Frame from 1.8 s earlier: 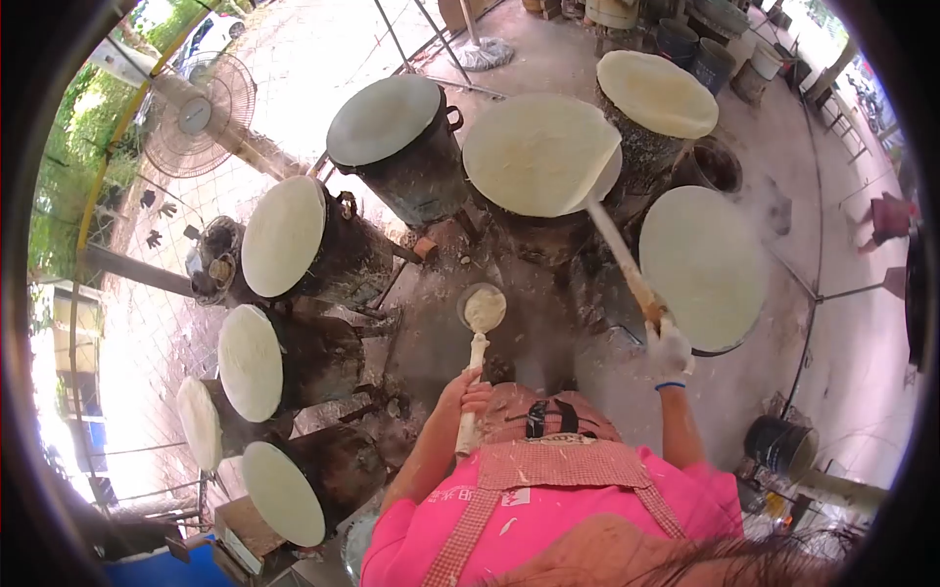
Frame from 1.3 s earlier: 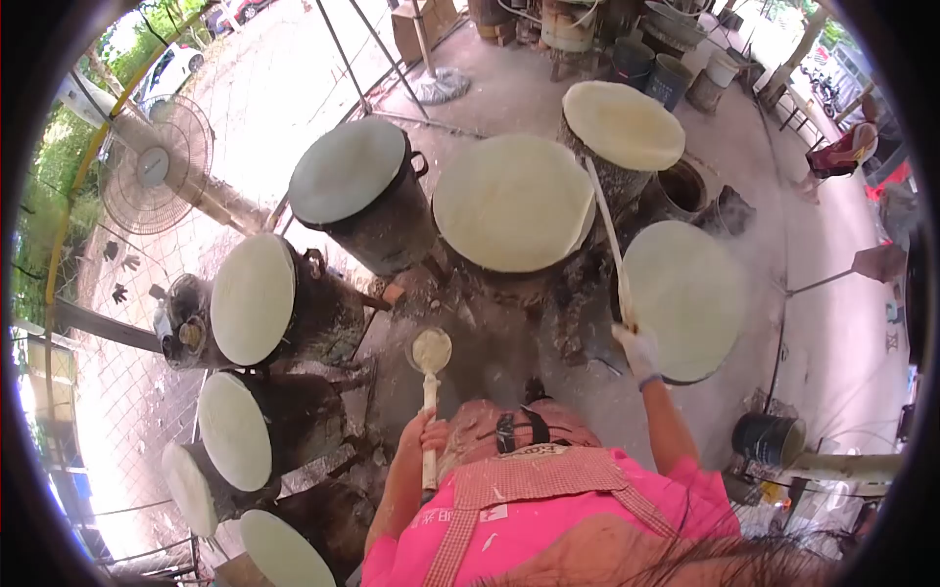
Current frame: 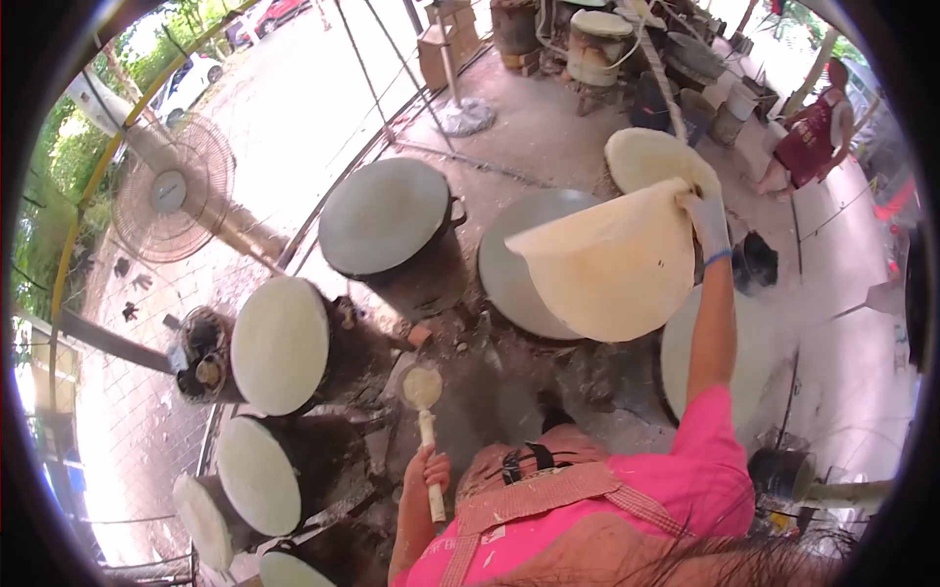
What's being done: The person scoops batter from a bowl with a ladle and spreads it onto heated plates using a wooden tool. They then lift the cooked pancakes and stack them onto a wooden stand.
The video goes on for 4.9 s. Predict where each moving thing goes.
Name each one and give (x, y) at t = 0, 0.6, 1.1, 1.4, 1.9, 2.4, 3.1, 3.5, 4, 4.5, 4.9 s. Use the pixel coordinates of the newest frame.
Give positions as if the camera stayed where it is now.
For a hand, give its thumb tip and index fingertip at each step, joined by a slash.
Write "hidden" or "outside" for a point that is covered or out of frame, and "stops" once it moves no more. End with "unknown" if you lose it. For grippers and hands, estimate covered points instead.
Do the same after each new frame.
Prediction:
metal ladle with batter-coated handle: (426, 426) (457, 381) (445, 415) (426, 458) (451, 570) outside outside hidden outside (350, 296) (365, 203)
long flat wooden spreader: (668, 100) (655, 141) (634, 181) (416, 192) outside outside outside outside outside (479, 263) (417, 204)
thin round pancake: (609, 264) (667, 146) (663, 175) stops
left hand: (426, 443)/(424, 462) (453, 396)/(464, 393) (448, 427)/(449, 438) (428, 476)/(428, 496) (466, 573)/(480, 586) outside outside unknown
right hand: (681, 195)/(679, 187) (681, 149)/(682, 147) (650, 197)/(658, 194) (479, 221)/(480, 214) outside/(248, 586) outside outside outside outside/(396, 578) (535, 292)/(543, 286) (453, 235)/(458, 231)

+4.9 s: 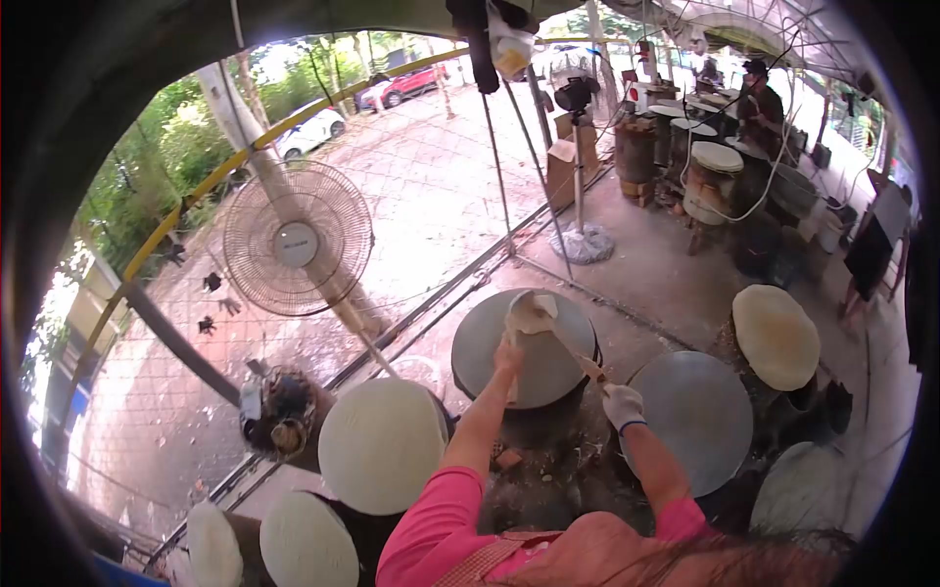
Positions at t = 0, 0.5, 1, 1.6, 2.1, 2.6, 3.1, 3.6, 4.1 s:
metal ladle with batter-coated handle: (513, 332) (463, 291) (435, 390) (440, 399) (426, 441) (416, 461) (416, 474) (417, 494) (396, 497)
long flat wooden spreader: (576, 352) (555, 341) (531, 341) (530, 346) (524, 348) (519, 301) (497, 322) (503, 354) (545, 416)
left hand: (522, 347)/(517, 331) (467, 325)/(457, 297) (433, 431)/(427, 407) (441, 436)/(432, 409) (442, 472)/(426, 459) (437, 491)/(427, 487) (437, 499)/(432, 499) (434, 520)/(431, 515) (404, 529)/(398, 509)
right hand: (605, 391)/(609, 386) (563, 366)/(566, 362) (544, 366)/(548, 364) (557, 367)/(556, 365) (570, 362)/(567, 358) (562, 324)/(560, 325) (543, 324)/(542, 326) (554, 337)/(550, 337) (562, 456)/(566, 449)

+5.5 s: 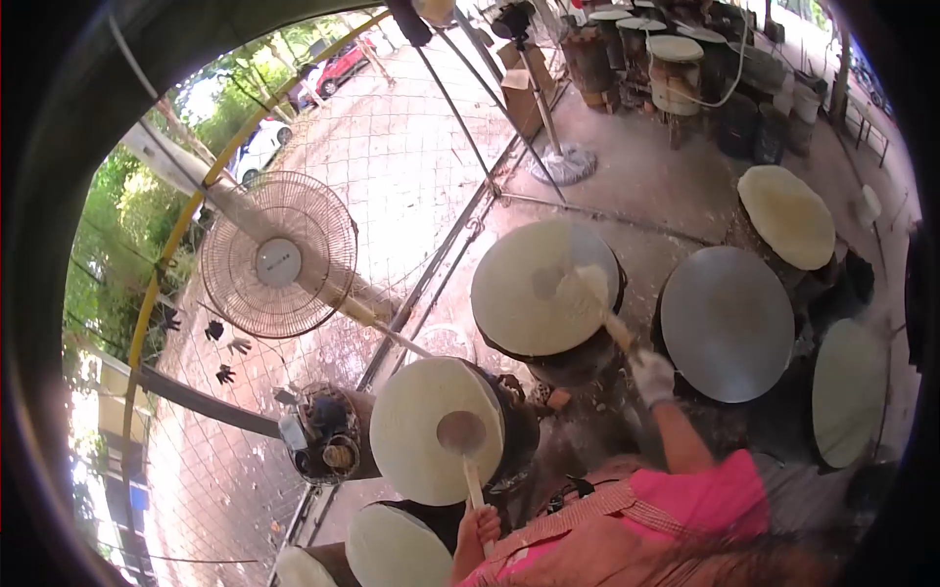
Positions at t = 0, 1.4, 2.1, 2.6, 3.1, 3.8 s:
metal ladle with batter-coated handle: (472, 474) (471, 466) (516, 342) (513, 436) outside outside
long flat wooden spreader: (609, 320) (614, 256) (612, 311) (547, 372) (472, 541) outside
left hand: (485, 495)/(481, 509) (479, 489)/(474, 503) (532, 343)/(528, 355) (514, 443)/(515, 462) outside outside
right hand: (628, 357)/(631, 356) (627, 278)/(631, 277) (643, 343)/(649, 343) (614, 420)/(618, 408) (539, 518)/(534, 512) outside

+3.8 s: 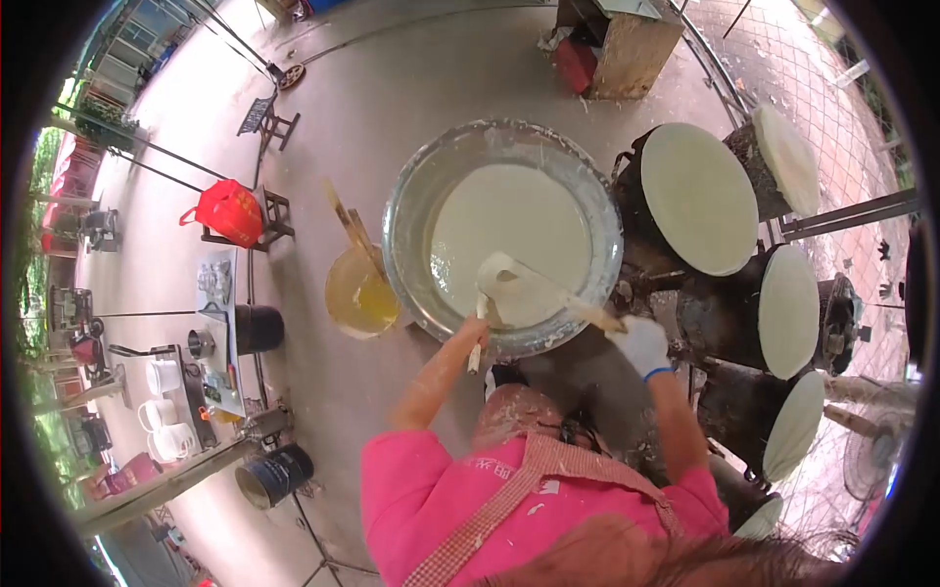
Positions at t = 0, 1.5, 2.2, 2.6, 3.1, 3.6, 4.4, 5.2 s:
metal ladle with batter-coated handle: (483, 304) (711, 478) outside outside (694, 570) (690, 554) (702, 543) (700, 508)
long flat wooden spreader: (566, 299) (659, 516) outside outside outside outside outside outside
left hand: (497, 319)/(491, 320) (710, 474)/(709, 474) outside outside (692, 559)/(697, 562) (692, 536)/(696, 543) (690, 539)/(701, 537) (686, 508)/(692, 504)
right hand: (611, 333)/(623, 333) (613, 551)/(607, 544) outside outside outside outside outside outside

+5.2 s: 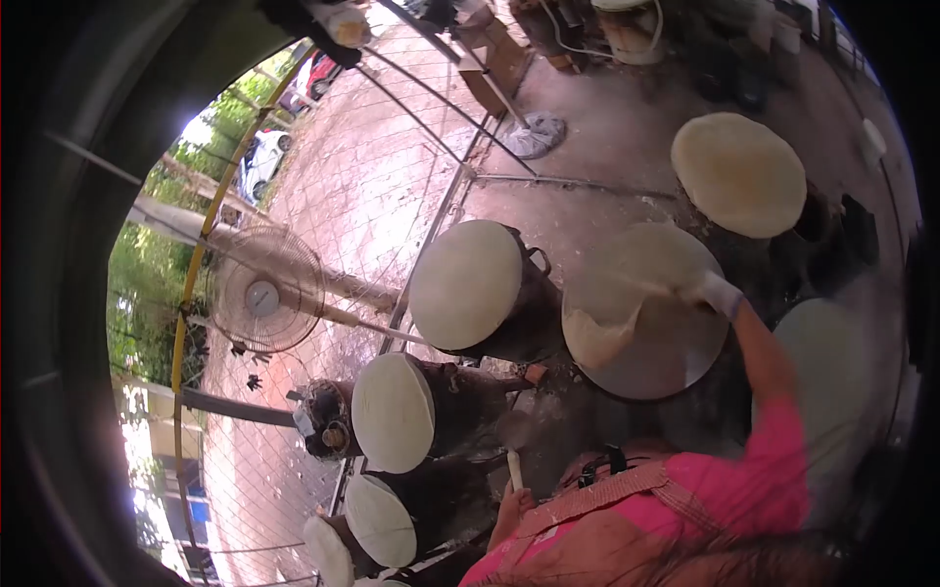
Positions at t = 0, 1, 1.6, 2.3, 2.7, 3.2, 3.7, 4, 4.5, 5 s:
metal ladle with batter-coated handle: (514, 464) (499, 483) (459, 508) (492, 488) (521, 476) (522, 482) (500, 482) (504, 463) (576, 368) (566, 429)
long flat wooden spreader: (643, 286) (718, 406) (623, 416) (683, 379) (689, 381) (714, 306) (659, 364) (703, 332) (711, 360) (641, 417)
left hand: (527, 491)/(521, 477) (502, 503)/(501, 502) (456, 540)/(465, 531) (490, 516)/(478, 526) (513, 498)/(503, 511) (523, 505)/(512, 515) (495, 497)/(485, 508) (499, 479)/(487, 489) (585, 385)/(579, 392) (562, 440)/(547, 460)
right hand: (686, 304)/(680, 296) (736, 482)/(738, 470) (620, 446)/(628, 438) (681, 417)/(686, 413) (693, 409)/(697, 407) (716, 354)/(718, 347) (669, 426)/(671, 418) (708, 374)/(713, 373) (716, 420)/(724, 420) (655, 472)/(666, 467)

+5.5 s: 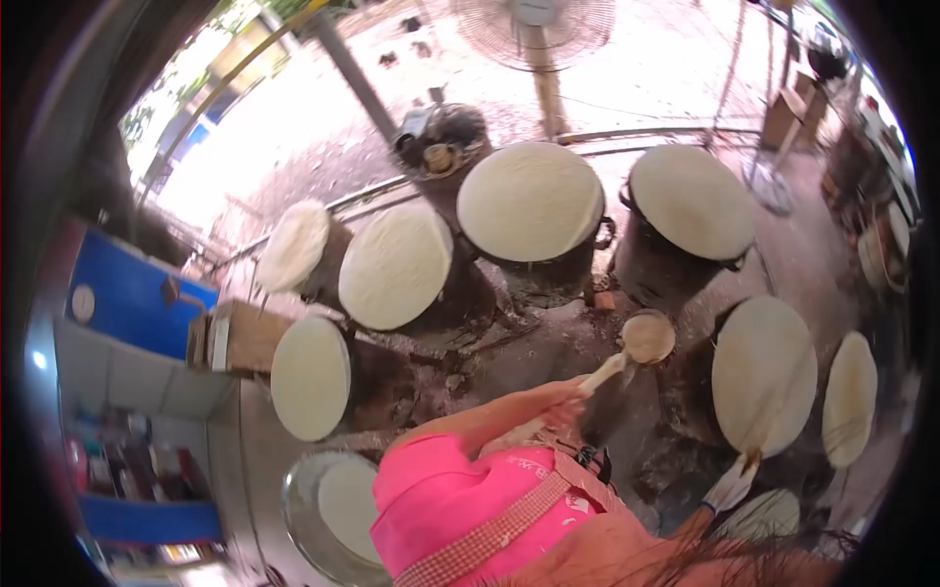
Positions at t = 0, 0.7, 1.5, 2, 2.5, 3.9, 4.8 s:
metal ladle with batter-coated handle: (605, 371) (427, 412) (437, 464) (399, 434) (384, 427) (316, 552) (266, 523)
long flat wooden spreader: (759, 429) (478, 305) (402, 345) (254, 175) (323, 201) (337, 499) (305, 476)
thin round pancake: (395, 266) (383, 268) (393, 269) (301, 229) (302, 251) (292, 248) (292, 248)
left hand: (590, 393)/(596, 393) (432, 426)/(433, 426) (446, 478)/(448, 489) (412, 448)/(416, 451) (390, 431)/(394, 423) (322, 551)/(327, 559) (288, 538)/(300, 553)
right hand: (746, 456)/(756, 453) (545, 329)/(548, 314) (425, 275)/(421, 271) (255, 175)/(265, 173) (325, 222)/(329, 227) (351, 485)/(351, 474) (357, 470)/(357, 463)

